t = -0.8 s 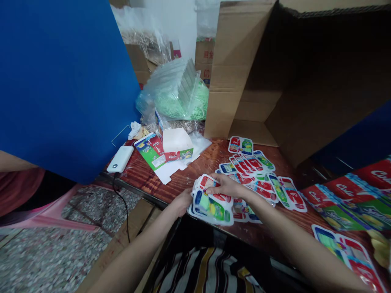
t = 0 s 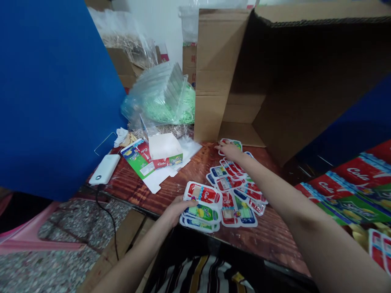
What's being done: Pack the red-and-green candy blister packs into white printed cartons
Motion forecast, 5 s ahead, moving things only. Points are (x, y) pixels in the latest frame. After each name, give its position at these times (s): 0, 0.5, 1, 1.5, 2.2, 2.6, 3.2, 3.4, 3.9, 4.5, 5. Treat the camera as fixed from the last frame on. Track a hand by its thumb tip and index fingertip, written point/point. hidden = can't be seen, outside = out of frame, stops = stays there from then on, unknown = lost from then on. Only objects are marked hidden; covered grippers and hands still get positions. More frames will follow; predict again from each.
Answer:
red-and-green candy blister pack: (230, 146) (230, 150) (229, 162) (237, 171) (271, 155) (270, 156) (267, 156) (261, 156) (249, 159) stops
right hand: (222, 153)/(215, 150) (226, 146)/(225, 144) (230, 161)/(228, 156) (234, 167)/(234, 163) (273, 149)/(275, 146) (273, 152)/(275, 153) (257, 161)/(251, 164) (253, 161)/(246, 162) (243, 160)/(244, 156) (243, 162)/(237, 151) (223, 164)/(236, 161)

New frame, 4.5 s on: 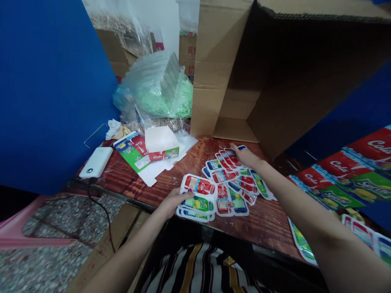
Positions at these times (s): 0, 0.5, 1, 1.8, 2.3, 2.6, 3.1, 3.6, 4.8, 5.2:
stack of red-and-green candy packs: (197, 198) (197, 198) (197, 198) (197, 198) (196, 197) (196, 198) (195, 203) (199, 198) (190, 192) (190, 192)
small bunch of red-and-green candy packs: (230, 158) (230, 158) (233, 156) (232, 154) (243, 149) (239, 160) (206, 206) hidden hidden hidden
red-and-green candy blister pack: hidden hidden hidden (223, 174) (223, 174) hidden hidden hidden (227, 177) (238, 160)
left hand: (196, 195)/(196, 192) (196, 194)/(196, 191) (196, 195)/(196, 191) (196, 195)/(196, 192) (197, 196)/(196, 193) (197, 196)/(196, 192) (193, 189)/(193, 191) (181, 175)/(196, 188) (187, 194)/(188, 191) (187, 194)/(187, 190)
right hand: (238, 156)/(232, 145) (219, 157)/(231, 155) (227, 155)/(222, 151) (223, 159)/(221, 143) (243, 148)/(248, 132) (242, 153)/(241, 146) (208, 197)/(196, 187) (199, 189)/(189, 177) (224, 180)/(218, 171) (249, 159)/(248, 163)

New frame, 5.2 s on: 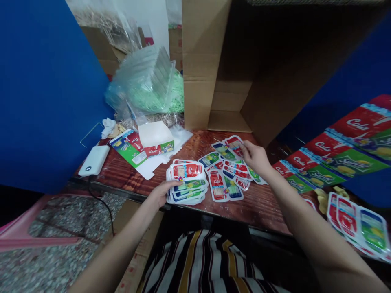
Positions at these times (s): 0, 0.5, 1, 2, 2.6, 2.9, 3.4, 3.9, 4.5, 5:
stack of red-and-green candy packs: (187, 182) (188, 183) (189, 182) (189, 182) (189, 184) (191, 183) (190, 185) (190, 186) (190, 185) (193, 187)
red-and-green candy blister pack: (231, 149) (252, 138) (235, 155) (230, 147) (196, 181) hidden hidden hidden hidden hidden
left hand: (184, 184)/(184, 181) (185, 184)/(185, 181) (186, 183)/(186, 180) (186, 184)/(186, 180) (178, 172)/(185, 178) (187, 186)/(187, 178) (187, 189)/(187, 179) (187, 189)/(187, 178) (187, 184)/(187, 176) (192, 188)/(191, 177)
right hand: (241, 147)/(240, 151) (262, 138)/(260, 134) (233, 147)/(234, 149) (228, 146)/(232, 141) (185, 181)/(187, 171) (187, 181)/(182, 163) (188, 185)/(183, 164) (189, 186)/(185, 169) (188, 183)/(185, 170) (192, 187)/(184, 161)

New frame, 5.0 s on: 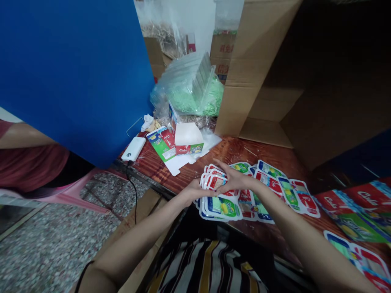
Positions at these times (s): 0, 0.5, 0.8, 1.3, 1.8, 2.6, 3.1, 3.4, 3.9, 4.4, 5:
stack of red-and-green candy packs: (219, 195) (219, 174) (225, 175) (228, 173) (220, 180) (223, 182) stops
left hand: (219, 195)/(217, 183) (216, 183)/(213, 176) (220, 184)/(218, 179) (227, 192)/(207, 158) (217, 194)/(207, 169) (220, 193)/(214, 175) stops
right hand: (218, 194)/(211, 165) (218, 182)/(225, 161) (222, 185)/(228, 168) (229, 181)/(238, 171) (222, 194)/(234, 171) (226, 197)/(243, 168) (241, 203)/(251, 196) (239, 201)/(252, 191) (236, 198)/(246, 191) (231, 194)/(237, 180) (230, 194)/(233, 184)

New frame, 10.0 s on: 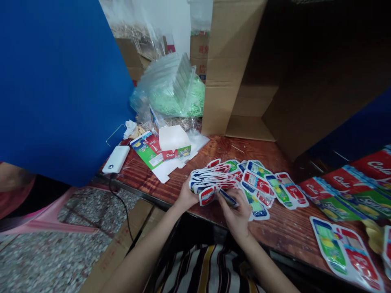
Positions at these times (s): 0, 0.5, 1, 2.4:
left hand: (213, 195)/(205, 173) (212, 198)/(205, 174) (208, 202)/(205, 181) (209, 203)/(199, 179)
right hand: (221, 196)/(224, 195) (220, 193)/(230, 195) (217, 200)/(238, 165) (215, 197)/(225, 176)

